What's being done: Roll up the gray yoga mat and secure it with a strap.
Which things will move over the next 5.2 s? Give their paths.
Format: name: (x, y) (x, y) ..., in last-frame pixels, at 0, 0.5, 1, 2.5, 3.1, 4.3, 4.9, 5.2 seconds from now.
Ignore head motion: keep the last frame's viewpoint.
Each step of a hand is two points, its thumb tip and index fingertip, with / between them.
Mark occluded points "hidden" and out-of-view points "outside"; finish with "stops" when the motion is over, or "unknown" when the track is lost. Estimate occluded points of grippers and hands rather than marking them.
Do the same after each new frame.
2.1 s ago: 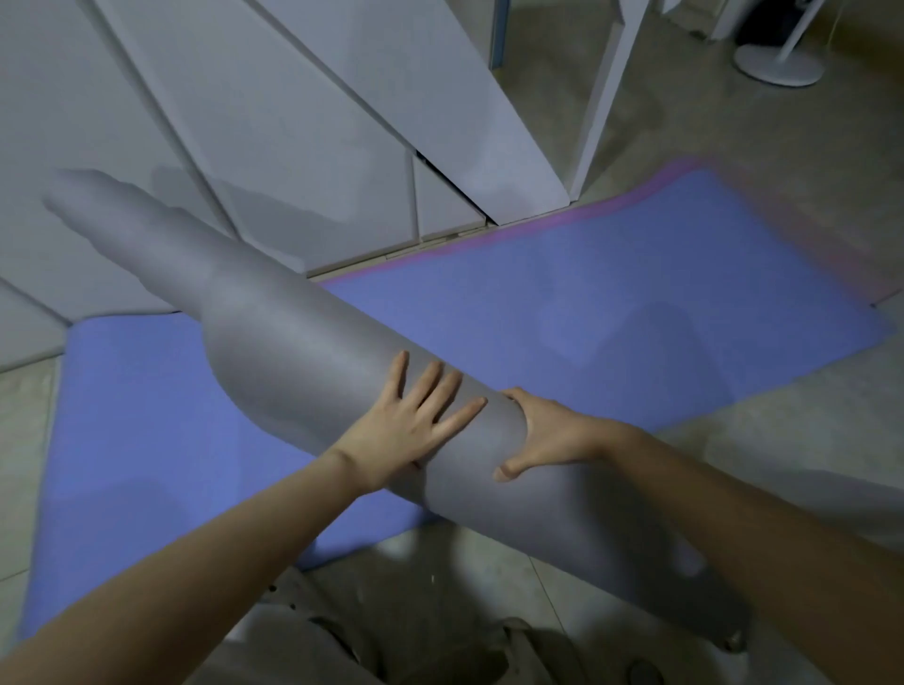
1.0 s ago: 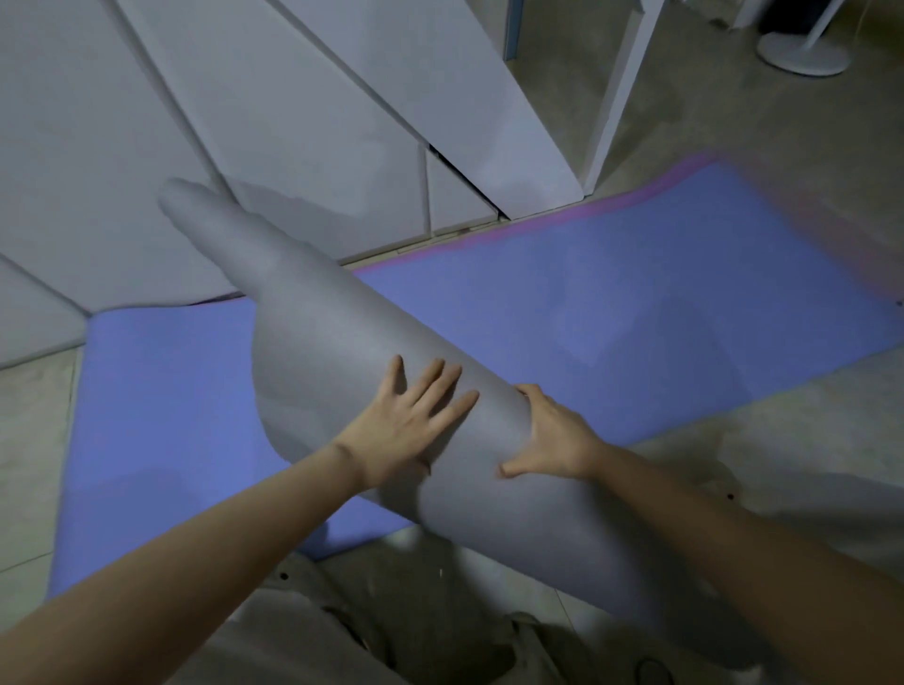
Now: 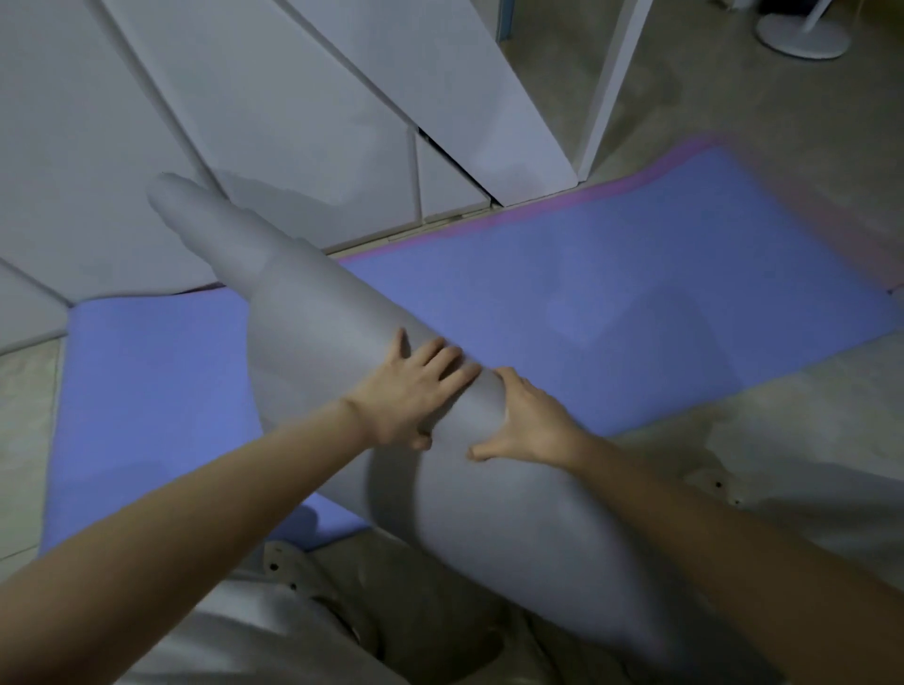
gray yoga mat: (438, 445) (434, 383) (438, 379) (446, 382) (439, 320) (443, 177) (411, 123) (408, 56)
left hand: (410, 445)/(463, 356) (379, 400)/(459, 339) (388, 372)/(458, 312) (395, 389)/(438, 331) (466, 317)/(386, 286) (409, 224)/(379, 193) (429, 185)/(348, 127) (458, 128)/(333, 66)
right hand: (465, 451)/(491, 369) (475, 414)/(475, 365) (458, 422)/(508, 316) (461, 415)/(497, 343) (480, 418)/(502, 347) (444, 243)/(502, 186) (466, 182)/(481, 100) outside/(482, 31)

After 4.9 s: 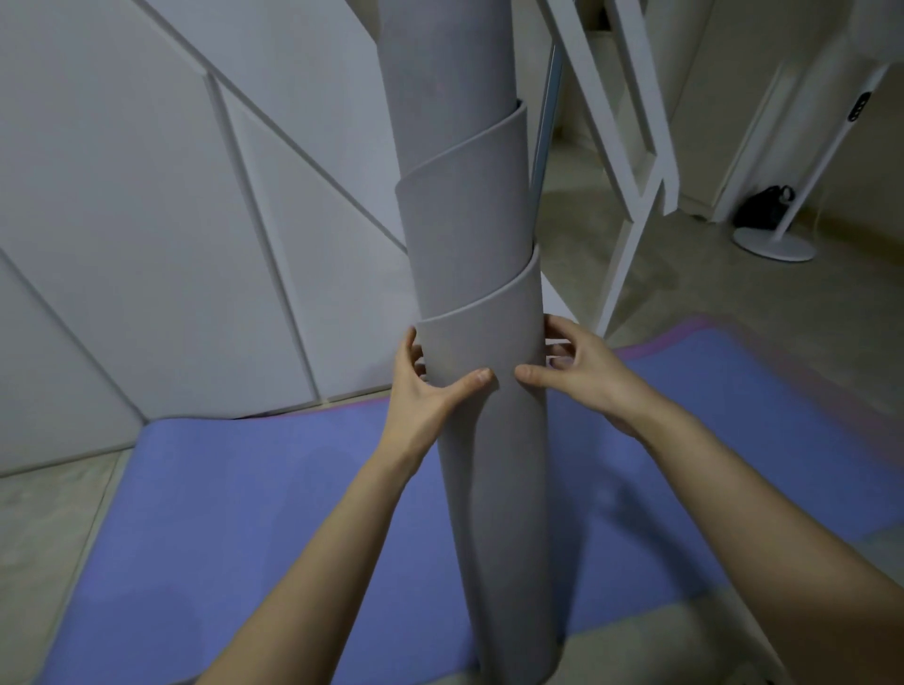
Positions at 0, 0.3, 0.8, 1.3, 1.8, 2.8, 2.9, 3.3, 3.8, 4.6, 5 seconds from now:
gray yoga mat: (480, 332) (486, 302) (486, 300) (423, 288) (350, 278) (228, 293) (224, 260) (254, 288) (275, 307) (338, 393) (367, 395)
left hand: (493, 377)/(435, 328) (518, 349)/(433, 296) (416, 309)/(431, 339) (359, 321)/(351, 345) (276, 340)/(309, 355) (128, 263)/(215, 317) (112, 227)/(203, 282) (195, 311)/(248, 326) (209, 305)/(251, 322) (215, 267)/(247, 276) (275, 286)/(282, 303)
right hand: (515, 371)/(526, 317) (516, 288)/(530, 285) (522, 320)/(517, 314) (474, 299)/(465, 282) (419, 188)/(386, 261) (257, 182)/(273, 246) (259, 136)/(275, 206) (312, 245)/(321, 269) (334, 268)/(333, 282) (312, 237)/(352, 285) (367, 260)/(376, 278)

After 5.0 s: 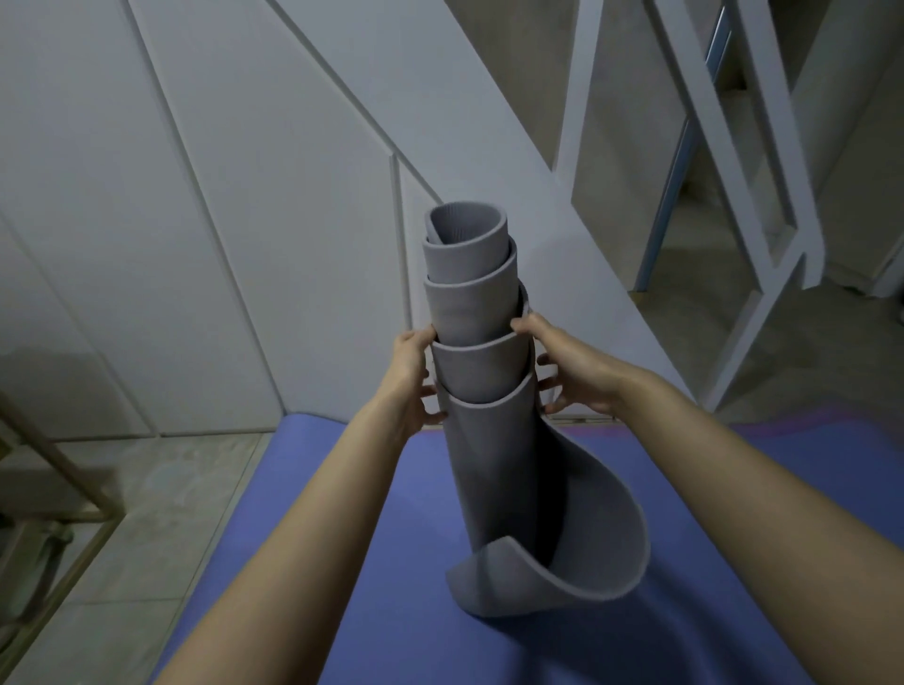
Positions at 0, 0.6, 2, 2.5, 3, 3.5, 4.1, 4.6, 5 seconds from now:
gray yoga mat: (494, 424) (506, 446) (522, 476) (546, 496) (586, 521) (585, 523) (574, 527) stops
left hand: (441, 329)/(439, 340) (444, 306)/(457, 289) (526, 401)/(523, 291) (537, 421)/(556, 321) (605, 410)/(615, 389) (588, 395)/(580, 352) (573, 407)/(561, 381) (554, 399)/(546, 380) (558, 404)/(547, 388)
right hand: (514, 318)/(512, 330) (521, 331)/(521, 347) (568, 420)/(553, 421) (578, 377)/(567, 400) (594, 367)/(592, 388) (577, 390)/(602, 381) (583, 410)/(578, 418) (659, 407)/(643, 428) (630, 418)/(630, 384)

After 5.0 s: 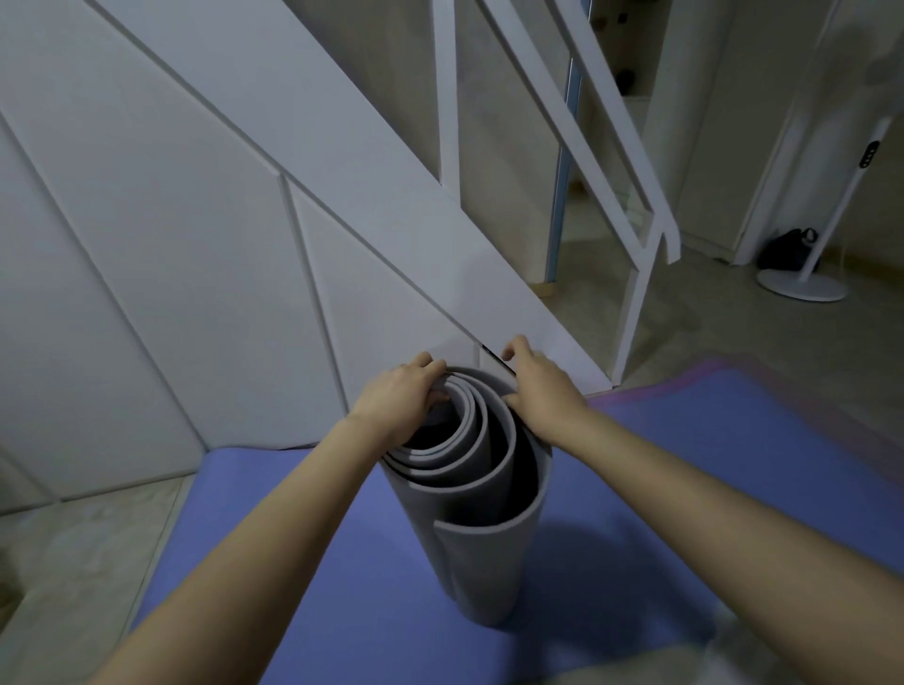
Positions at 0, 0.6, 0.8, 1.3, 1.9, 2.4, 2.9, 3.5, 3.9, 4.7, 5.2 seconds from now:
gray yoga mat: (470, 494) (467, 495) (462, 496) (471, 484) (481, 477) (461, 475) (461, 482) (444, 488) (438, 492) (433, 495) (419, 507)
left hand: (445, 387)/(436, 375) (446, 371)/(427, 360) (443, 362)/(427, 354) (458, 370)/(440, 359) (403, 384)/(398, 390) (404, 337)/(397, 374) (424, 391)/(434, 361) (374, 386)/(385, 354) (376, 385)/(370, 376) (394, 382)/(389, 372) (407, 408)/(391, 382)
right hand: (506, 389)/(504, 360) (487, 387)/(499, 388) (493, 396)/(505, 417) (495, 411)/(467, 399) (525, 397)/(502, 382) (488, 416)/(466, 412) (499, 391)/(479, 345) (482, 389)/(505, 383) (474, 380)/(477, 403) (446, 404)/(469, 395) (425, 398)/(421, 382)

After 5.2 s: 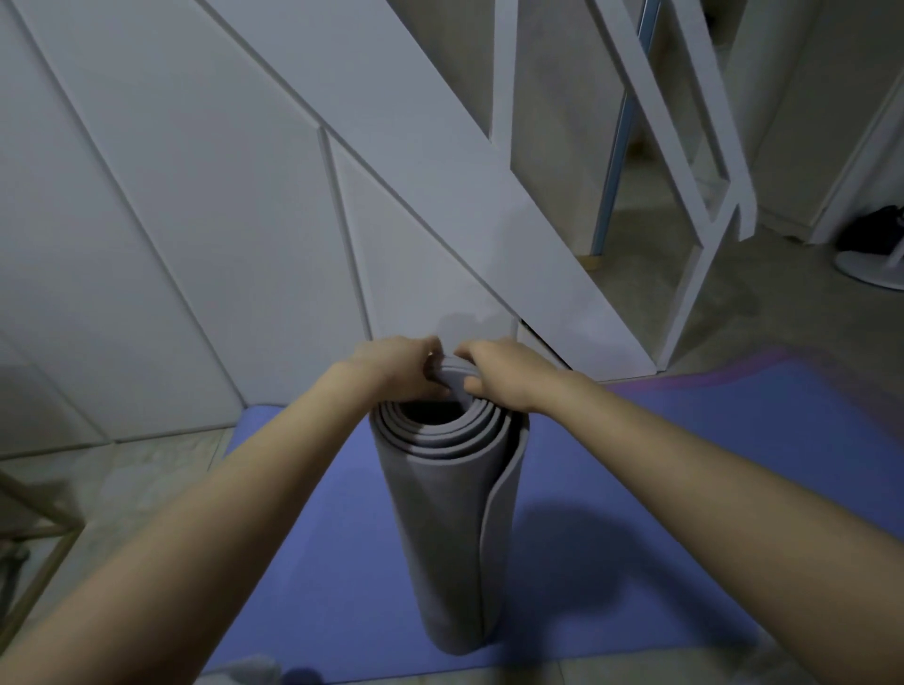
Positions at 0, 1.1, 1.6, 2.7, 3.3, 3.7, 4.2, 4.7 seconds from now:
gray yoga mat: (452, 494) (412, 447) (381, 481) outside outside (63, 605) (187, 575) (283, 592)
thin black elastic strap: hidden hidden hidden outside outside outside outside (181, 468)
left hand: (445, 389)/(428, 359) (386, 357)/(365, 346) (341, 405)/(321, 400) outside outside outside (67, 525)/(29, 470) (226, 480)/(202, 451)
right hand: (465, 380)/(461, 362) (419, 368)/(452, 314) (404, 427)/(432, 419) outside/(12, 606) outside/(18, 636) (75, 560)/(89, 516) (132, 485)/(131, 447) (230, 474)/(221, 423)

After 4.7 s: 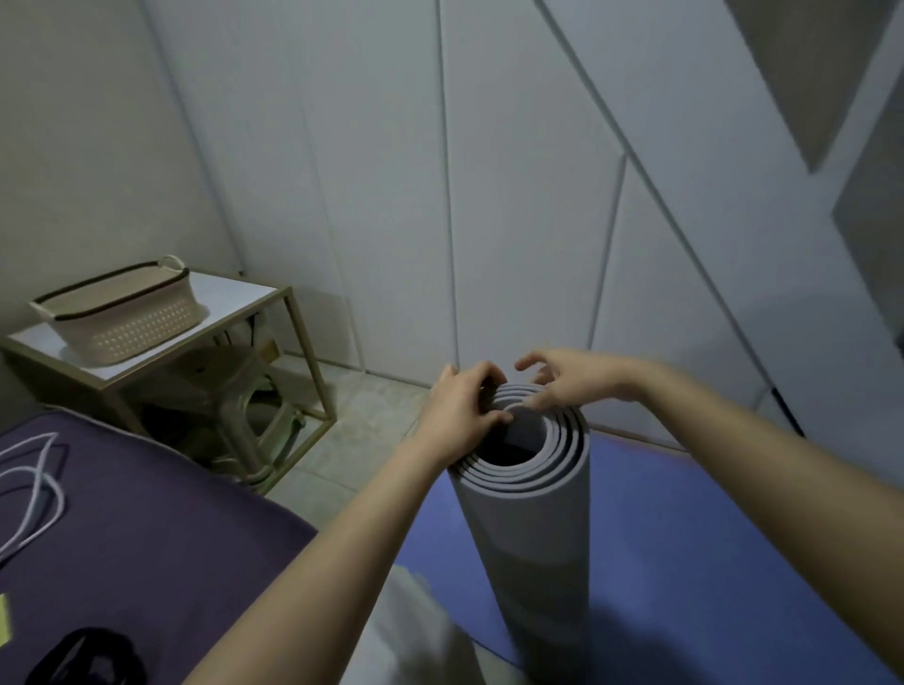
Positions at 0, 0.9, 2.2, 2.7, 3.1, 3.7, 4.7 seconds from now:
gray yoga mat: (530, 516) (564, 531) (591, 517) (597, 519) (591, 511) (582, 506) (578, 509)
thin black elastic strap: (489, 388) (563, 381) (606, 393) (626, 396) (608, 401) (597, 419) (589, 463)
left hand: (512, 411)/(500, 383) (563, 427)/(541, 384) (563, 392)/(545, 399) (573, 441)/(562, 411) (553, 411)/(540, 418) (572, 430)/(546, 428) (531, 415)/(529, 419)
right hand: (522, 406)/(515, 368) (594, 378)/(602, 398) (622, 429)/(634, 396) (639, 427)/(672, 393) (626, 412)/(679, 419) (642, 426)/(660, 427) (655, 494)/(640, 461)

